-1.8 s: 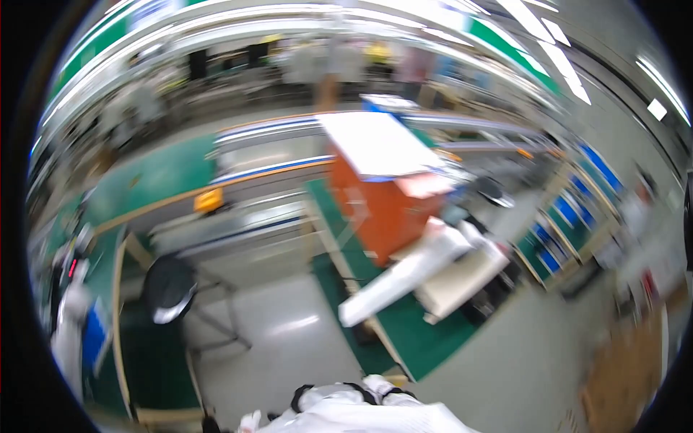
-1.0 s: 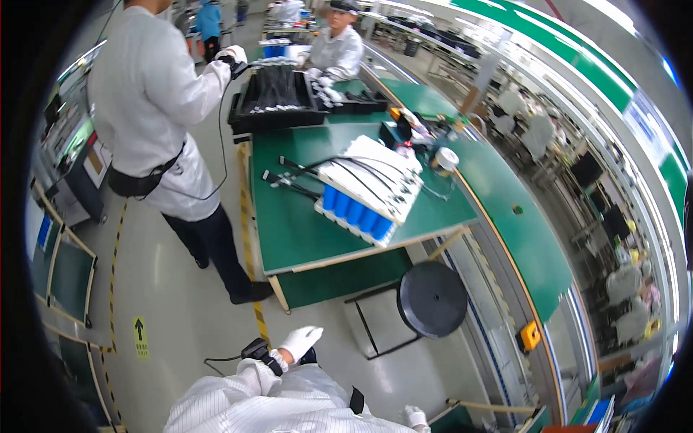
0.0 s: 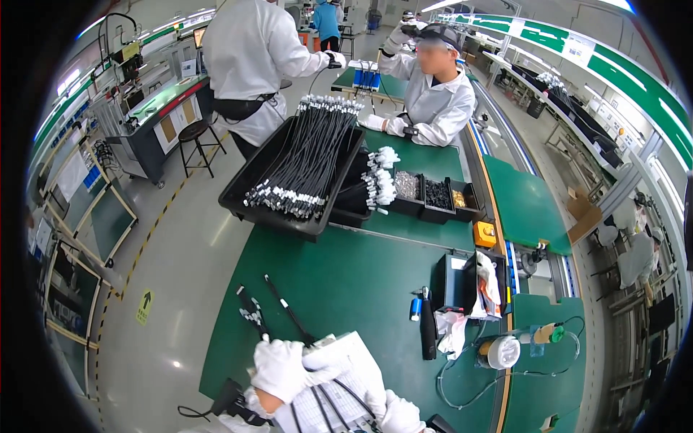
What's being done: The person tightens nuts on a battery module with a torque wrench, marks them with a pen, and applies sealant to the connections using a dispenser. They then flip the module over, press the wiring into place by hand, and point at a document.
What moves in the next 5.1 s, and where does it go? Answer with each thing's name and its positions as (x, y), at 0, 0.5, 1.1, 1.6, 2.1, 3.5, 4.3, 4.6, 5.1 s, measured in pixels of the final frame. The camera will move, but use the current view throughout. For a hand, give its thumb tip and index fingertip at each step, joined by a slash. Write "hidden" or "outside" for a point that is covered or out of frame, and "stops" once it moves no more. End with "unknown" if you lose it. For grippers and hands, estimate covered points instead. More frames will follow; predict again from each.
blue battery module with white top and black cables: (330, 401) (318, 373) (302, 379) (324, 356) (347, 344) (348, 349) (342, 371) stops
paper document in clear sleeve: (330, 388) (319, 359) (312, 359) (312, 341) (337, 326) (333, 335) (327, 348) stops
black-handled torque wrench: (428, 327) (428, 327) (428, 327) (428, 327) (428, 327) (428, 327) (478, 335) (454, 370) (453, 369)
left hand: (337, 373)/(294, 358) (316, 335)/(288, 324) (305, 331)/(277, 325) (294, 310)/(273, 322) (307, 310)/(288, 317) (315, 312)/(287, 312) (303, 318)/(279, 333) stops
right hand: (370, 401)/(379, 396) (366, 415)/(376, 403) (358, 412)/(351, 421) (393, 348)/(387, 358) (583, 398)/(572, 400) unknown

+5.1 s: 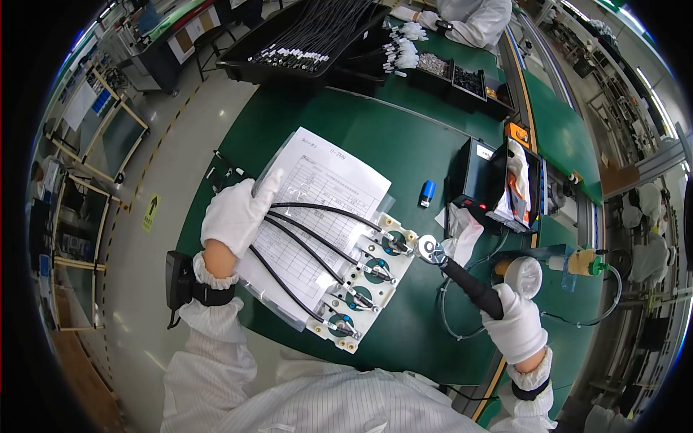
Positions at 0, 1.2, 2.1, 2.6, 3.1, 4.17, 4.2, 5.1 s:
paper document in clear sleeve: (312, 224) (321, 216) (329, 210) (314, 217) (319, 178) (375, 161) stops
black-handled torque wrench: (463, 279) (462, 308) (449, 297) (508, 231) (439, 198) (442, 173) stops
small blue stamp: (428, 193) (428, 193) (428, 193) (428, 193) (428, 193) hidden hidden (391, 157)
left hand: (279, 174)/(252, 204) (278, 172)/(255, 202) (285, 172)/(260, 200) (277, 171)/(254, 165) (300, 123)/(296, 121) (276, 204)/(262, 178) (275, 204)/(263, 178) (281, 205)/(262, 176)
right hand: (486, 308)/(492, 300) (473, 323)/(487, 318) (484, 295)/(490, 289) (471, 269)/(478, 263) (434, 218)/(454, 200) (417, 190)/(423, 180) (417, 190)/(424, 179) (390, 164)/(390, 154)

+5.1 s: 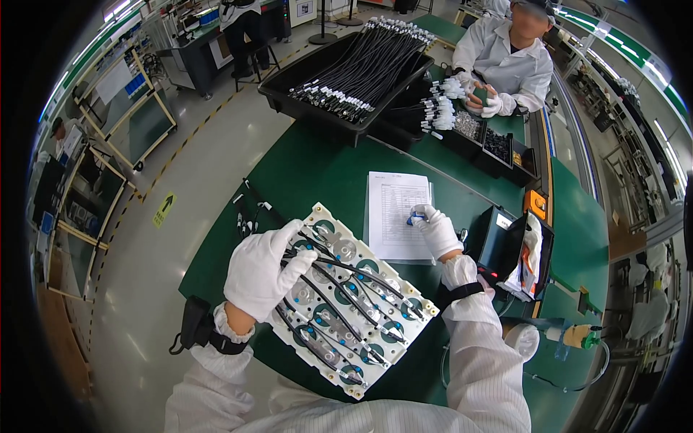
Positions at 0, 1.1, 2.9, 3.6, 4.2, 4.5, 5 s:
blue battery module with white top and black cables: (346, 301) (345, 298) (349, 299) (350, 299) (350, 301) (349, 295) (335, 293)
small blue stamp: (416, 218) (430, 225) (416, 220) (418, 217) (417, 224) (422, 214) (446, 242)
left hand: (311, 257)/(295, 224) (311, 250)/(295, 218) (316, 255)/(287, 224) (318, 253)/(289, 221) (321, 261)/(290, 228) (317, 251)/(290, 222) (100, 139)/(80, 148)
right hand: (413, 222)/(414, 212) (475, 279)/(471, 269) (411, 226)/(411, 216) (412, 224)/(412, 214) (414, 233)/(411, 226) (417, 217)/(417, 210) (494, 270)/(506, 243)

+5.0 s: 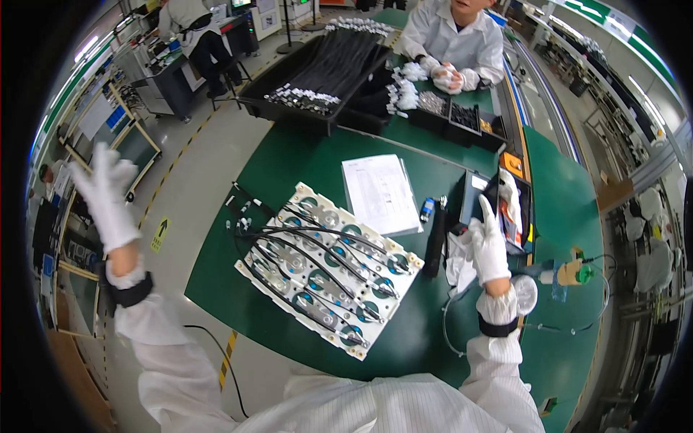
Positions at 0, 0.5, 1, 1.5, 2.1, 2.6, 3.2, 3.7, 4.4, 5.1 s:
blue battery module with white top and black cables: (328, 271) (319, 268) (326, 266) (333, 287) stops
black marker pen: hidden hidden (457, 237) (455, 315) (440, 381) (473, 304) (447, 290) (449, 282) (444, 316) (432, 357)
left hand: (106, 149)/(83, 165) (274, 216)/(276, 208) (278, 212)/(272, 218) (277, 246)/(246, 226) (385, 343)/(386, 337) (283, 297)/(267, 324) (329, 311)/(316, 339) stops
right hand: (474, 225)/(480, 199) (452, 258)/(452, 257) (449, 245)/(456, 249) (464, 306)/(454, 299) (396, 389)/(399, 386) (461, 277)/(439, 268) (411, 259)/(414, 266) (411, 259)/(417, 269) (399, 302)/(411, 312) (384, 344)/(396, 349)

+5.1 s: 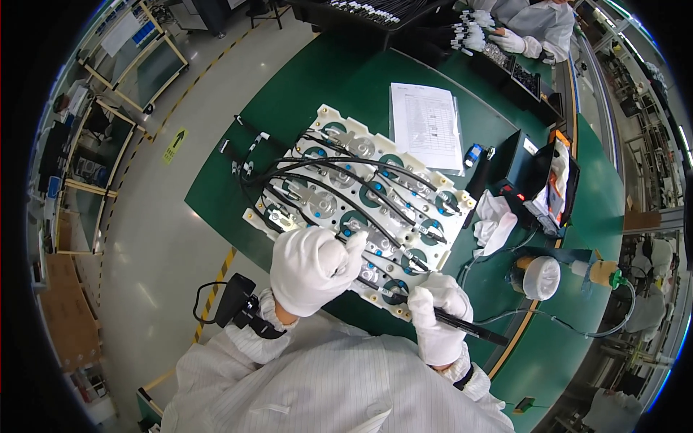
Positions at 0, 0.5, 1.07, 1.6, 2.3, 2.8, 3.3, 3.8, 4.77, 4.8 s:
black marker pen: (457, 323) (470, 321) (464, 319) (476, 299) (484, 291) (486, 267) (500, 251) (500, 239) (437, 286) (437, 284)
left hand: (357, 238)/(333, 266) (352, 236)/(330, 264) (340, 235)/(322, 267) (336, 233)/(319, 267) (330, 233)/(315, 263) (328, 233)/(311, 264) (328, 233)/(312, 265) (330, 230)/(314, 262) (413, 283)/(410, 234) (410, 281)/(408, 233)
right hand: (407, 294)/(419, 304) (435, 300)/(441, 310) (431, 299)/(434, 310) (452, 274)/(448, 285) (462, 261)/(455, 274) (471, 236)/(458, 249) (486, 216)/(476, 228) (486, 205)/(474, 216) (542, 314)/(563, 263) (598, 304)/(605, 253)

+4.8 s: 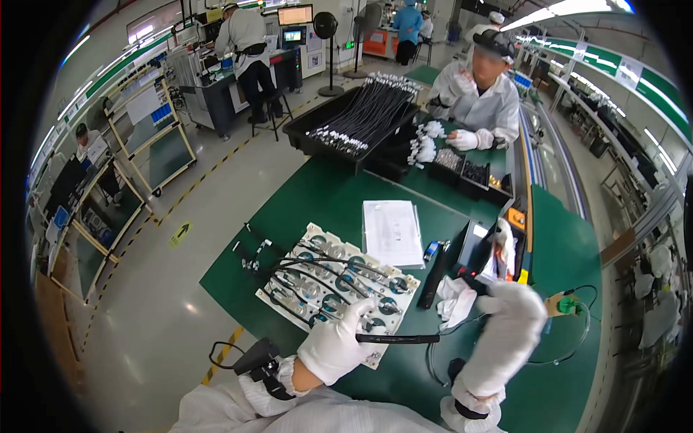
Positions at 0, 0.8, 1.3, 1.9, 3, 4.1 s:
left hand: (376, 339)/(369, 303) (380, 371)/(376, 352) (390, 383)/(405, 375) (439, 426)/(459, 421) (440, 423)/(448, 418) (321, 246)/(319, 228)
right hand: (503, 313)/(515, 281) (437, 283)/(438, 280) (364, 339)/(347, 347) (446, 329)/(425, 340) (419, 347)/(394, 359) (364, 374)/(363, 387)

